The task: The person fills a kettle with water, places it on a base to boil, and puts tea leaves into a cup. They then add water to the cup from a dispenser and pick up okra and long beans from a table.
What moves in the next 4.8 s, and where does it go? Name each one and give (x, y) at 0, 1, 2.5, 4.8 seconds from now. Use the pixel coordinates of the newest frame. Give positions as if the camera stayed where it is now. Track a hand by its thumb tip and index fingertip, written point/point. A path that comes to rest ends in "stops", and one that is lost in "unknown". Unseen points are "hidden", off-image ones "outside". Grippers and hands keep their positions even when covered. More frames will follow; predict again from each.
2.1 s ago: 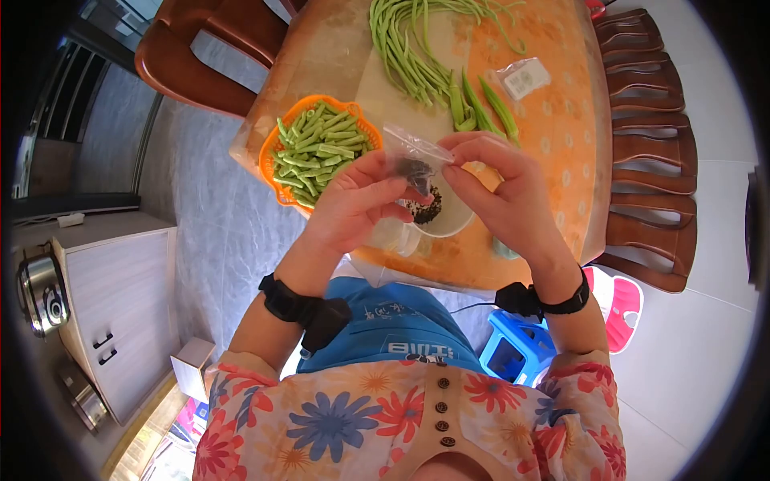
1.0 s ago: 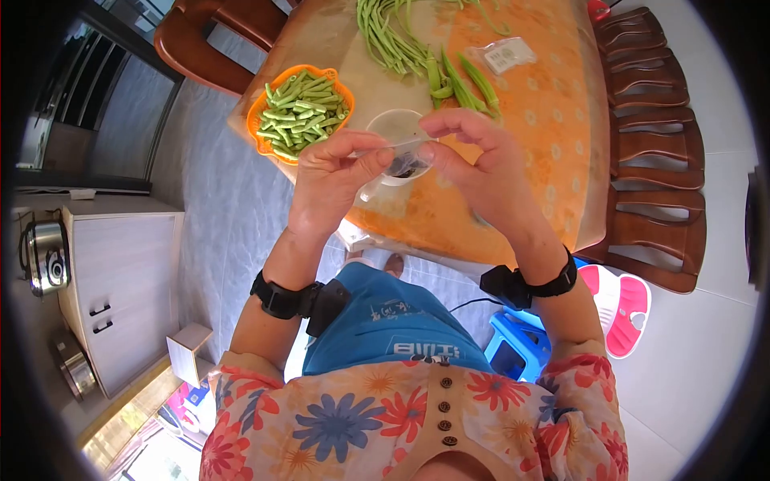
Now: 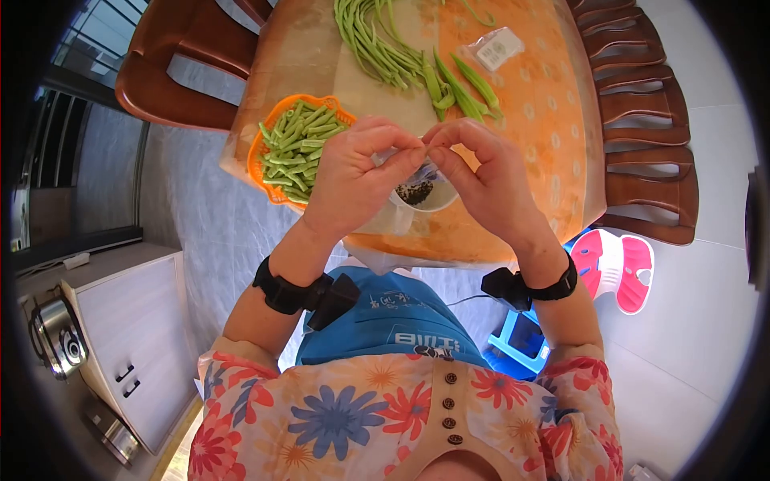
small clear zip bag of tea leaves: (421, 168) (483, 180) outside hidden
white mug with blue pattern: (423, 190) (426, 176) (603, 469) (551, 437)
left hand: (422, 158)/(418, 150) (408, 228)/(404, 237) (612, 465)/(603, 462) unknown
right hand: (434, 156)/(438, 150) (510, 188)/(511, 183) outside unknown

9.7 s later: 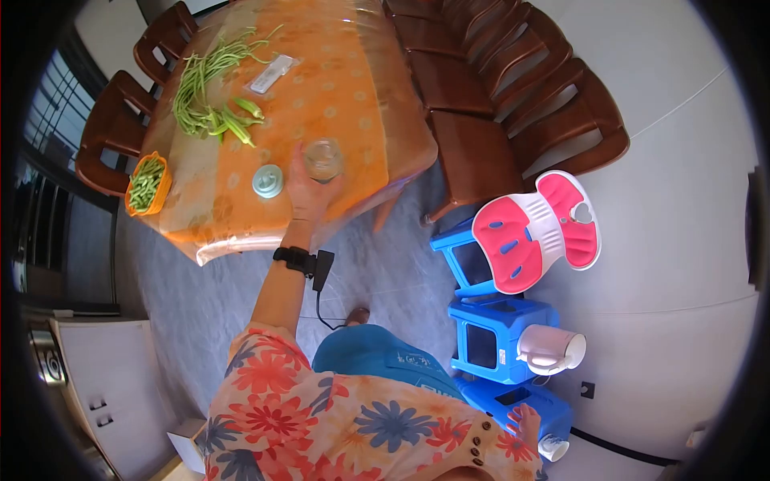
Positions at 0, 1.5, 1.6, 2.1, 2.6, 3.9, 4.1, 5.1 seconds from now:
pale blue round lid: (267, 182) (327, 156) (330, 157) (317, 136) stops
left hand: (341, 174)/(299, 142) (325, 148)/(323, 122) (331, 148)/(328, 122) (457, 229)/(458, 196) (545, 324)/(564, 312) (560, 362)/(573, 353) (565, 364)/(577, 355) (573, 362)/(584, 353)
right hand: (524, 405)/(521, 406) (523, 411)/(517, 412) (533, 425)/(528, 424) (548, 450)/(544, 451) (550, 459)/(539, 460) unknown

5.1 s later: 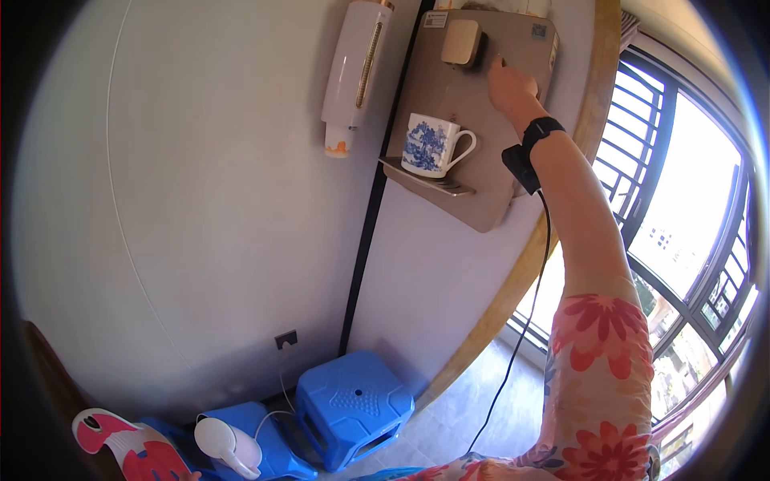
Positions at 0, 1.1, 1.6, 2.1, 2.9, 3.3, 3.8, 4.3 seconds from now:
right hand: (499, 77)/(501, 61) (328, 396)/(318, 388) outside unknown

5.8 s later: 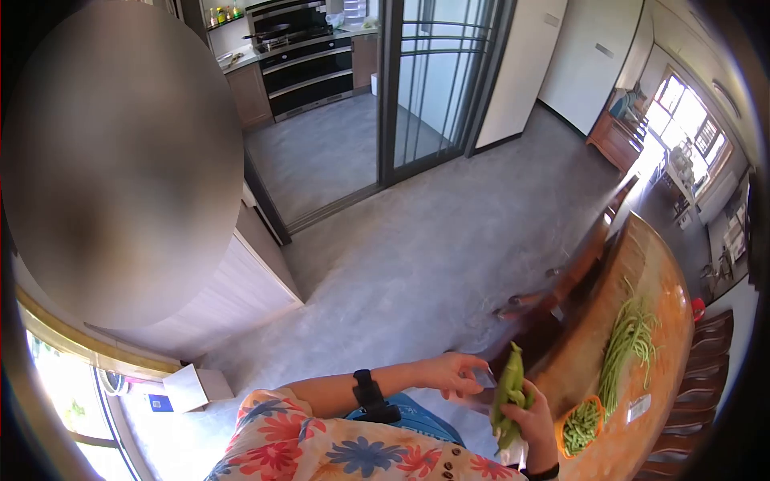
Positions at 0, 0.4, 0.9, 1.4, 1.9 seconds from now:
bunch of green okra: (510, 397) (398, 274) (369, 148) (329, 103) (313, 82)
left hand: (480, 390)/(485, 374) (397, 259)/(397, 265) (363, 139)/(366, 141) (324, 97)/(326, 99) (312, 73)/(314, 77)
right hand: (504, 408)/(510, 381) (390, 275)/(393, 263) (366, 142)/(362, 146) (325, 95)/(323, 104) (311, 77)/(309, 84)

